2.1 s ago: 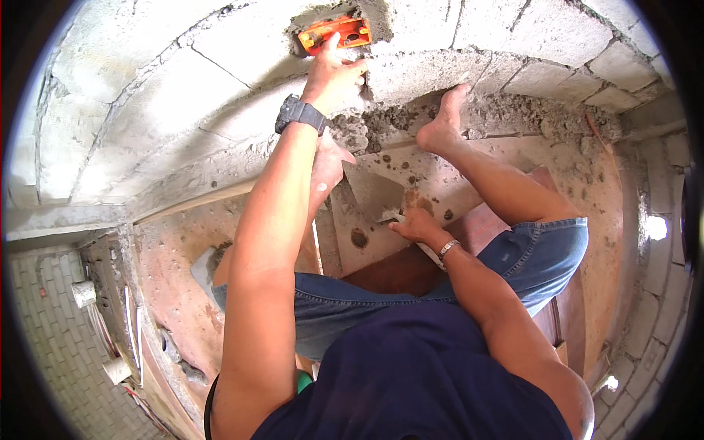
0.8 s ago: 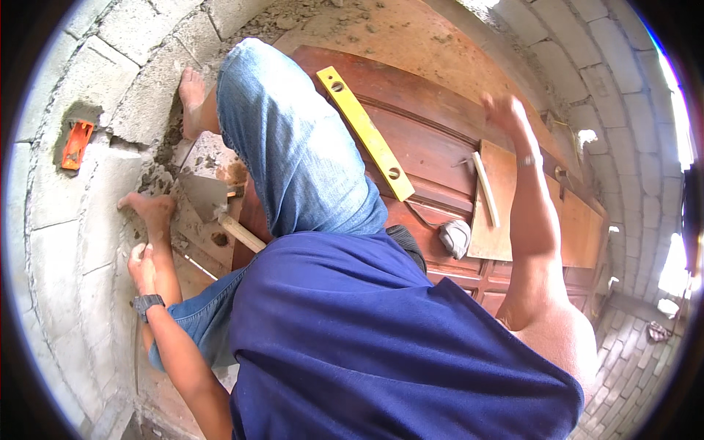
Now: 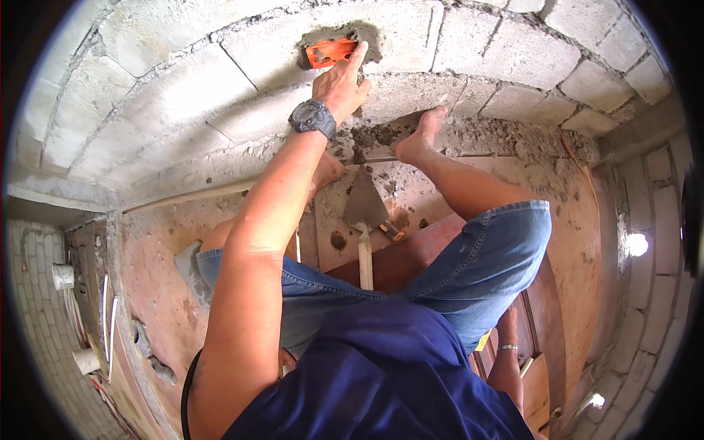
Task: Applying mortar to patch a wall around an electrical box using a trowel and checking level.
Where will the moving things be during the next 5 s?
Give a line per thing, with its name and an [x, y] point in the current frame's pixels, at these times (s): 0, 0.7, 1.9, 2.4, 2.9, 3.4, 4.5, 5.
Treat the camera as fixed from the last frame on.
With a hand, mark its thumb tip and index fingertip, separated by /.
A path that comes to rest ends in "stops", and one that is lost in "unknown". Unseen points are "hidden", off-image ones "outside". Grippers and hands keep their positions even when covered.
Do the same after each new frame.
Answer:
yellow spirit level: [483, 341] [480, 340] hidden hidden [481, 340] [556, 260] [470, 83] [465, 87]
left hand: [369, 82]/[362, 42] [354, 70]/[353, 38] [382, 63]/[336, 46] [421, 66]/[389, 48] [338, 75]/[327, 49] [300, 100]/[290, 91] [365, 46]/[345, 65] [328, 46]/[315, 72]
right hand: [424, 112]/[440, 116] [415, 117]/[443, 120] [419, 115]/[442, 118] [409, 129]/[443, 119] [429, 110]/[440, 121] [552, 272]/[552, 278] [508, 133]/[502, 136] [502, 137]/[497, 140]

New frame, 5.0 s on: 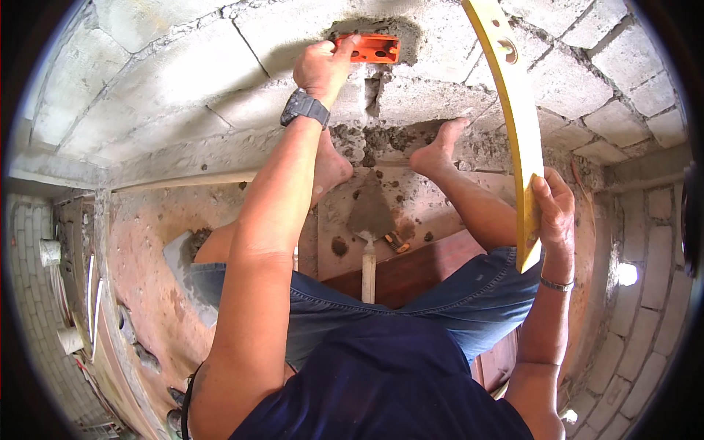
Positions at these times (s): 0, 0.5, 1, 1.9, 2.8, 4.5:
yellow spirit level: [521, 126] [472, 117] [393, 147] [363, 25] [358, 28] [357, 33]
left hand: [359, 39]/[339, 66] [253, 98]/[240, 91] [299, 103]/[301, 86] [256, 57]/[238, 46] [262, 51]/[242, 41] [257, 56]/[241, 48]
right hand: [537, 177]/[527, 175] [502, 167]/[498, 165] [449, 170]/[448, 157] [469, 38]/[491, 31] [460, 40]/[487, 47] [465, 44]/[484, 58]

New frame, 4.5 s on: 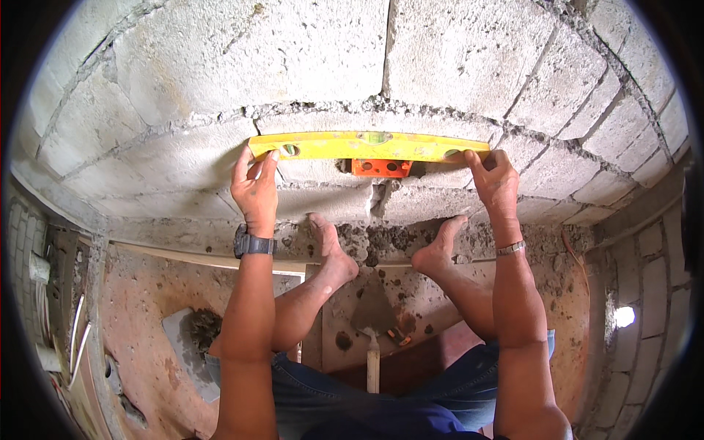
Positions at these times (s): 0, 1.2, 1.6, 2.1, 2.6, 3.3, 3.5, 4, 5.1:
yellow spirit level: [372, 145] [372, 145] [372, 145] [371, 145] [371, 145] [558, 375] [553, 397] [516, 422] hidden
left hand: [274, 158]/[258, 145] [273, 154]/[256, 140] [275, 156]/[257, 144] [274, 156]/[257, 142] [274, 157]/[257, 144] [527, 288]/[515, 283] [564, 348]/[554, 344] [558, 372]/[552, 349] [342, 280]/[333, 273]
right hand: [469, 154]/[485, 164] [470, 153]/[484, 165] [469, 152]/[484, 165] [469, 152]/[484, 165] [469, 152]/[483, 163] [620, 363]/[639, 346] [543, 422]/[564, 401] [509, 414]/[520, 417] [391, 322]/[404, 322]

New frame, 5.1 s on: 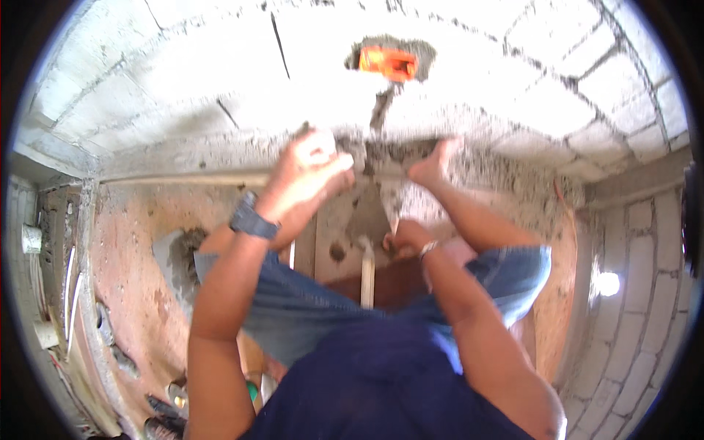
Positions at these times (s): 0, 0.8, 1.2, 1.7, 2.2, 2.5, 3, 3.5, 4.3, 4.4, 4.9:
claw hammer with black and orange handle: [393, 233] [388, 249] [402, 225] [423, 193] [433, 125] [413, 117] [417, 108] [416, 112] [415, 112] [415, 118] [423, 222]
left hand: [345, 163]/[337, 157] [376, 124]/[358, 113] [375, 92]/[363, 71] [380, 61]/[371, 94] [378, 52]/[378, 83] [376, 53]/[374, 78] [380, 50]/[381, 74] [379, 51]/[380, 69] [380, 52]/[383, 74] [380, 52]/[383, 74] [389, 67]/[384, 87]
right hand: [385, 235]/[398, 238] [389, 258]/[393, 243] [403, 240]/[409, 229] [423, 208]/[435, 205] [431, 140]/[449, 137] [414, 131]/[433, 119] [418, 122]/[438, 116] [418, 124]/[437, 119] [415, 126]/[435, 122] [417, 132]/[437, 128] [420, 231]/[435, 229]

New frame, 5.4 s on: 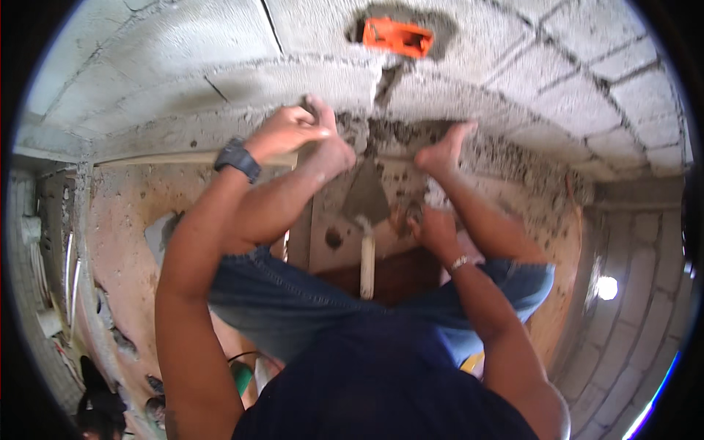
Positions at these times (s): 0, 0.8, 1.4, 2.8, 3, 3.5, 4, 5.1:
steel trowel with pale wooden handle: [366, 210] [376, 211] [389, 120] [225, 204] [228, 211] [238, 209] [228, 215] [243, 205]
left hand: [326, 132]/[313, 133] [230, 155]/[224, 154] [196, 142]/[198, 144] [213, 310]/[207, 317] stops
right hand: [410, 223]/[424, 220] [371, 230]/[381, 229] [421, 231]/[432, 200] [241, 186]/[234, 176] [244, 196]/[240, 184] [250, 202]/[252, 189] [244, 208]/[248, 195] [255, 188]/[252, 178]

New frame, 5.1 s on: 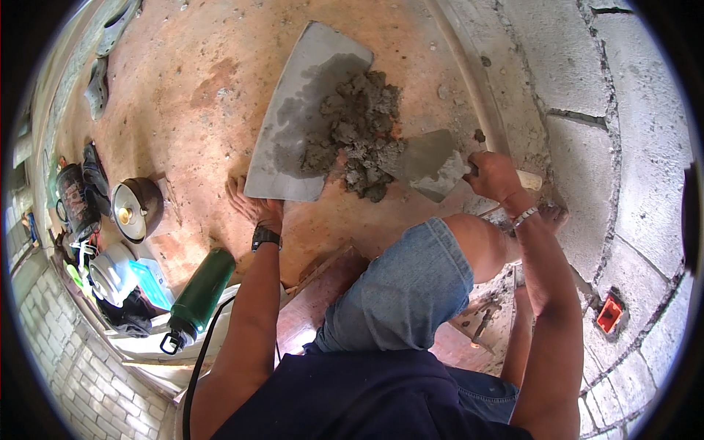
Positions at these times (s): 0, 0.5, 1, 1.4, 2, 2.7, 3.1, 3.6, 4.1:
steel trowel with pale wooden handle: [437, 165] [419, 171] [482, 130] [568, 295] [590, 374] [600, 365] [589, 375] [597, 371] [596, 375]
left hand: [265, 182]/[242, 175] [267, 182]/[244, 175] [299, 180]/[277, 162] [550, 248]/[546, 235] [573, 230]/[558, 223] [576, 235]/[555, 217] [578, 235]/[559, 221] [575, 234]/[557, 223] [572, 242]/[550, 225]
right hand: [467, 178]/[475, 168] [442, 185]/[451, 176] [503, 181]/[513, 178] [535, 334]/[547, 321] [564, 388]/[559, 388] [583, 382]/[573, 388] [565, 390]/[557, 392] [575, 387]/[566, 392] [572, 388]/[564, 389]

